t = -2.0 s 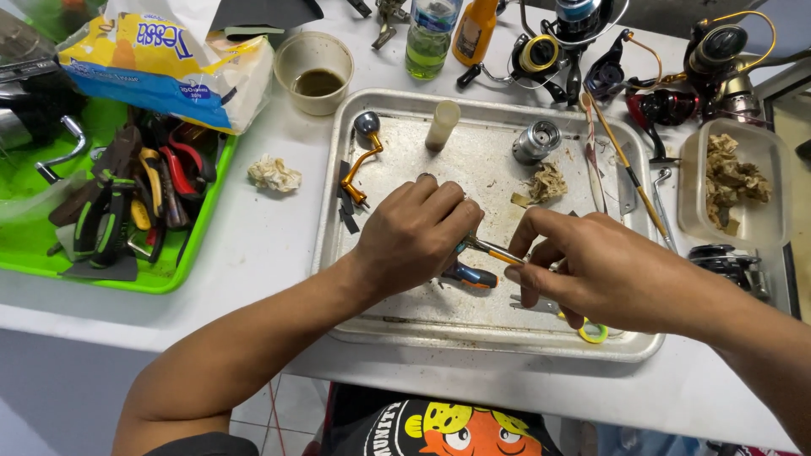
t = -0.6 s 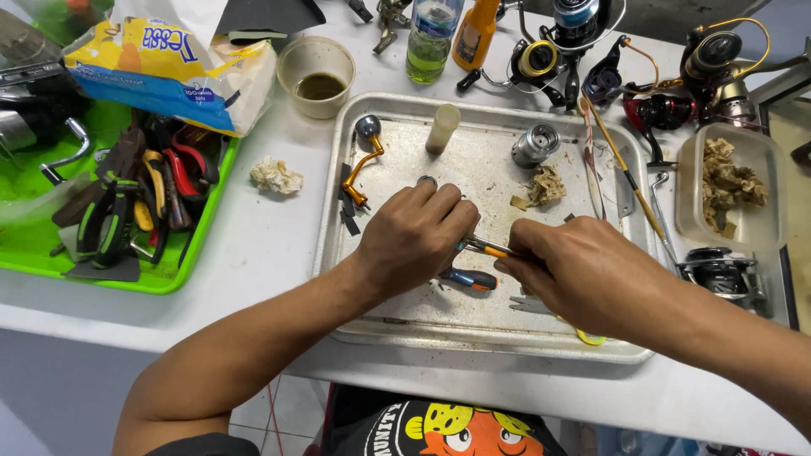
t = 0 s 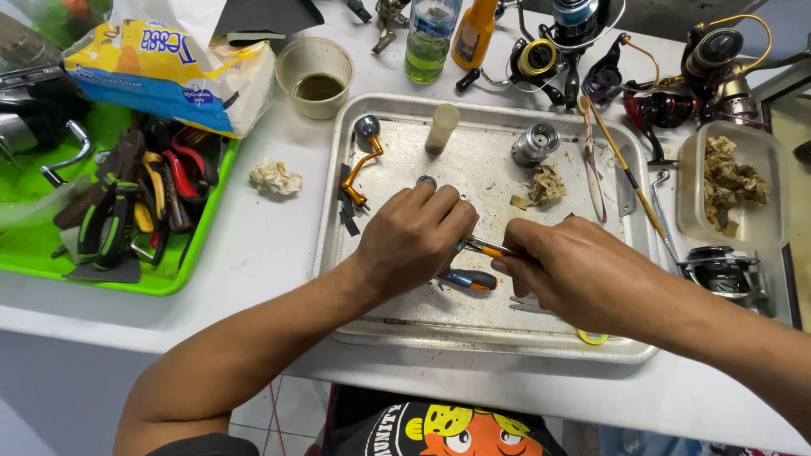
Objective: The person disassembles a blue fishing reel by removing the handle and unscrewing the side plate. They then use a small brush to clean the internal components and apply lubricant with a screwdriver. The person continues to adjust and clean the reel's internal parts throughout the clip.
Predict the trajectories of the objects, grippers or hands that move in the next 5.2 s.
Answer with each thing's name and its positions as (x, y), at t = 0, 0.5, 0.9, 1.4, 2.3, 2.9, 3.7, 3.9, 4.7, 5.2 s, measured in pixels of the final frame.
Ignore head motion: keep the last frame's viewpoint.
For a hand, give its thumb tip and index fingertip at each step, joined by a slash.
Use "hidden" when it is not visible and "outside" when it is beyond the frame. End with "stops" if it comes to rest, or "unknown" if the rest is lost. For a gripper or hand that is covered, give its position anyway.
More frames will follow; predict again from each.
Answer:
blue fishing reel body: (454, 243) (413, 173) (420, 177) (427, 192) (434, 217) stops
yellow-handled screwdriver with orange shaft: (517, 260) (558, 258) (470, 411) (575, 136) (552, 200) (547, 203) (548, 202) (548, 200) (544, 194) (538, 200)
left hand: (459, 204)/(453, 224) (444, 165)/(422, 163) (458, 178)/(431, 174) (465, 208)/(442, 186) (465, 227)/(450, 214) (463, 229)/(449, 217) (462, 230)/(447, 217) (463, 229)/(450, 218) (458, 228)/(443, 218) (455, 224)/(440, 214)
right hand: (496, 265)/(526, 271) (552, 231)/(517, 231) (468, 445)/(431, 405) (586, 189)/(607, 136) (570, 219)/(565, 188) (564, 229)/(547, 207) (571, 218)/(548, 209) (572, 217)/(546, 207) (570, 216)/(556, 186) (563, 225)/(564, 189)

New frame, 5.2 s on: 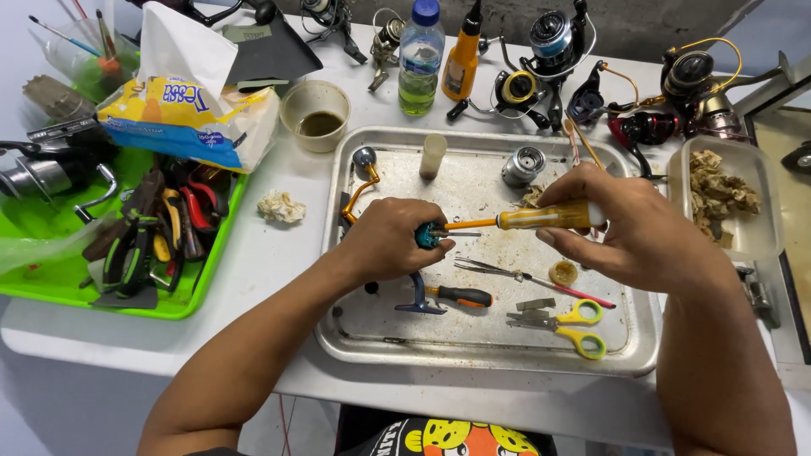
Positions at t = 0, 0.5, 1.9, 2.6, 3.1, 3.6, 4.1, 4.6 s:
blue fishing reel body: (427, 238) (425, 241) (419, 239) (421, 239) (427, 242) (418, 218) (420, 221) (421, 228)
yellow-handled screwdriver with orange shaft: (525, 219) (522, 225) (502, 233) (502, 245) (507, 247) (523, 230) (524, 233) (511, 234)
left hand: (451, 245)/(436, 236) (444, 245)/(433, 239) (432, 242)/(433, 225) (432, 231)/(427, 221) (436, 233)/(432, 223) (434, 216)/(427, 204) (453, 228)/(433, 219) (444, 237)/(435, 226)
right hand: (549, 242)/(547, 208) (534, 245)/(530, 214) (516, 238)/(502, 225) (496, 248)/(508, 266) (499, 251)/(511, 250) (526, 248)/(524, 226) (520, 245)/(513, 222) (512, 243)/(509, 231)

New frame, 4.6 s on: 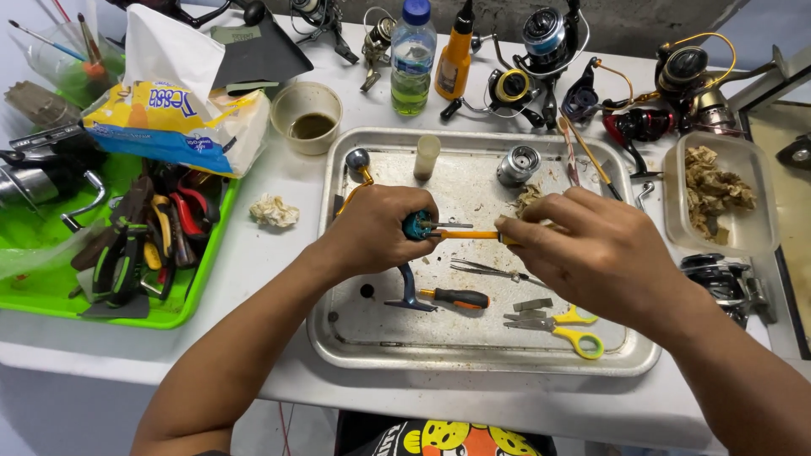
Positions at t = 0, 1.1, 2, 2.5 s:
blue fishing reel body: (414, 229) (419, 236) (422, 244) (402, 207)
yellow-handled screwdriver with orange shaft: (504, 236) (503, 236) (501, 257) (523, 234)
left hand: (437, 238)/(428, 227) (438, 242)/(434, 221) (436, 241)/(435, 221) (429, 204)/(414, 193)
right hand: (506, 245)/(502, 233) (514, 242)/(516, 232) (495, 252)/(512, 282) (529, 245)/(526, 230)

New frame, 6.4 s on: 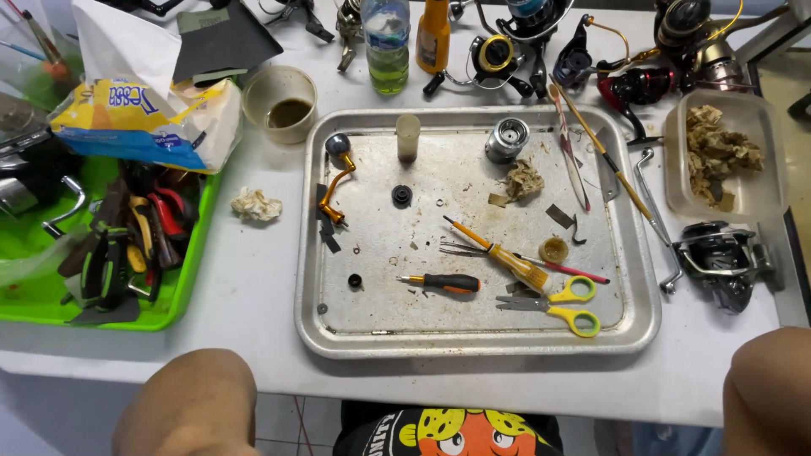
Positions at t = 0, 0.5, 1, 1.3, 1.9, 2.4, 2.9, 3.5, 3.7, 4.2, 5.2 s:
blue fishing reel body: hidden hidden (222, 405) (388, 209) (411, 233) (404, 239) (400, 225) (366, 189) (359, 185) (369, 190) (318, 169)
yellow-handled screwdriver with orange shaft: (502, 256) (502, 256) (502, 256) (502, 256) (502, 256) (502, 256) (502, 256) (502, 256) (502, 256) (502, 256) (596, 198)
left hand: (249, 322)/(249, 341) (196, 450)/outside (316, 391)/(320, 355) (427, 213)/(428, 196) (446, 241)/(435, 226) (449, 253)/(430, 241) (440, 238)/(422, 235) (405, 188)/(389, 188) (400, 184)/(385, 183) (409, 190)/(393, 192) (361, 162)/(345, 165)

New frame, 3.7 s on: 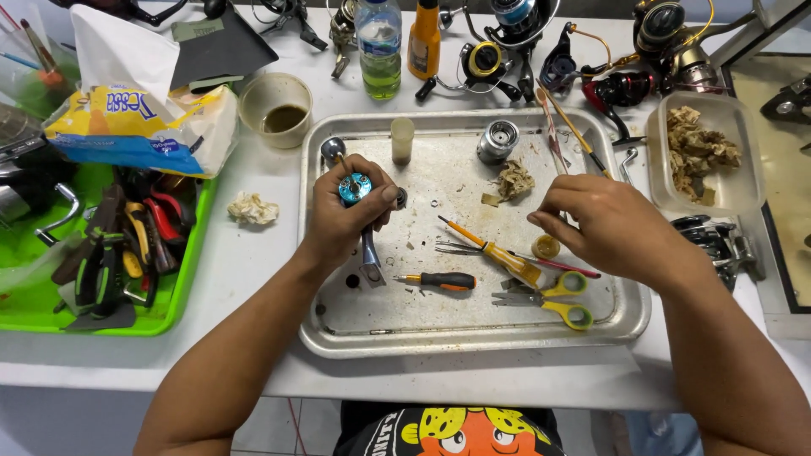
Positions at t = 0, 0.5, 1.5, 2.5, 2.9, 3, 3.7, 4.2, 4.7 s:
blue fishing reel body: (355, 194) (364, 199) (315, 179) (344, 197) (349, 198) (349, 198) (352, 199) (406, 230) (428, 247)
yellow-handled screwdriver with orange shaft: (495, 252) (495, 252) (585, 202) (595, 222) stops
small pink-handled brush: (563, 266) (563, 266) (563, 266) (563, 266) (563, 266) (563, 266) (548, 262) (554, 267) (505, 267)
left hand: (396, 192)/(380, 191) (404, 198)/(388, 200) (357, 172)/(341, 174) (388, 195)/(370, 192) (394, 198)/(376, 194) (394, 198)/(377, 194) (397, 200)/(380, 197) (448, 238)/(441, 221) (467, 252)/(465, 247)
right hand: (536, 226)/(540, 221) (543, 262)/(543, 258) (588, 247)/(614, 247) (556, 275)/(578, 273) (570, 273)/(584, 276) (571, 274)/(585, 274) (576, 271)/(587, 269) (570, 288)/(572, 281) (535, 286)/(538, 277)

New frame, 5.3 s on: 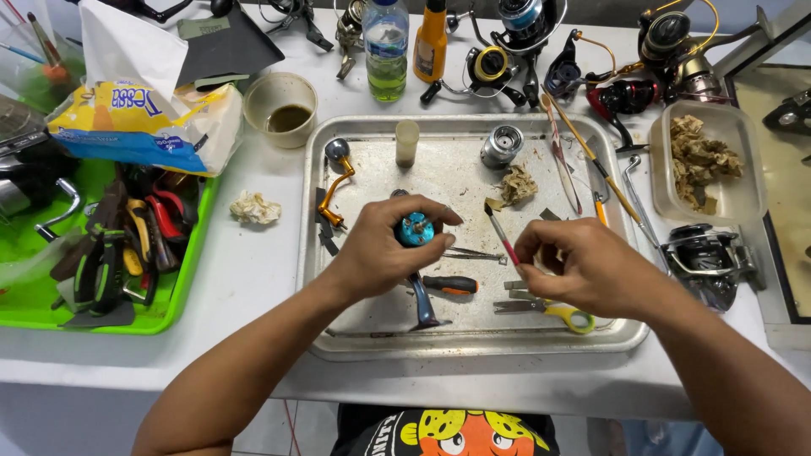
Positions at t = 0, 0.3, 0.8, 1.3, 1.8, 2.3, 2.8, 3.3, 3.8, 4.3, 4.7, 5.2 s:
blue fishing reel body: (416, 234) (429, 251) (425, 255) (422, 255) (413, 241) (416, 245) (401, 229) (400, 231) (400, 233) (402, 234) (412, 255) (417, 260)
small pink-handled brush: (508, 247) (468, 239) (464, 241) (460, 241) (451, 238) (455, 237) (626, 175) (590, 233) (583, 232) (590, 231) (651, 217) (507, 227)
left hand: (455, 241)/(458, 226) (472, 258)/(468, 244) (465, 263)/(463, 253) (463, 263)/(461, 255) (458, 250)/(453, 247) (456, 255)/(458, 249) (446, 240)/(440, 234) (443, 236)/(434, 231) (442, 238)/(433, 232) (443, 240)/(434, 234) (456, 264)/(447, 255) (459, 277)/(462, 236)
right hand: (520, 277)/(525, 272) (470, 272)/(472, 265) (482, 210)/(481, 190) (516, 173)/(520, 177) (655, 102)/(666, 34) (456, 278)/(453, 287) (622, 185)/(624, 169) (579, 241)/(575, 234) (572, 242)/(567, 231) (581, 241)/(576, 231) (656, 213)/(643, 206) (526, 219)/(512, 219)

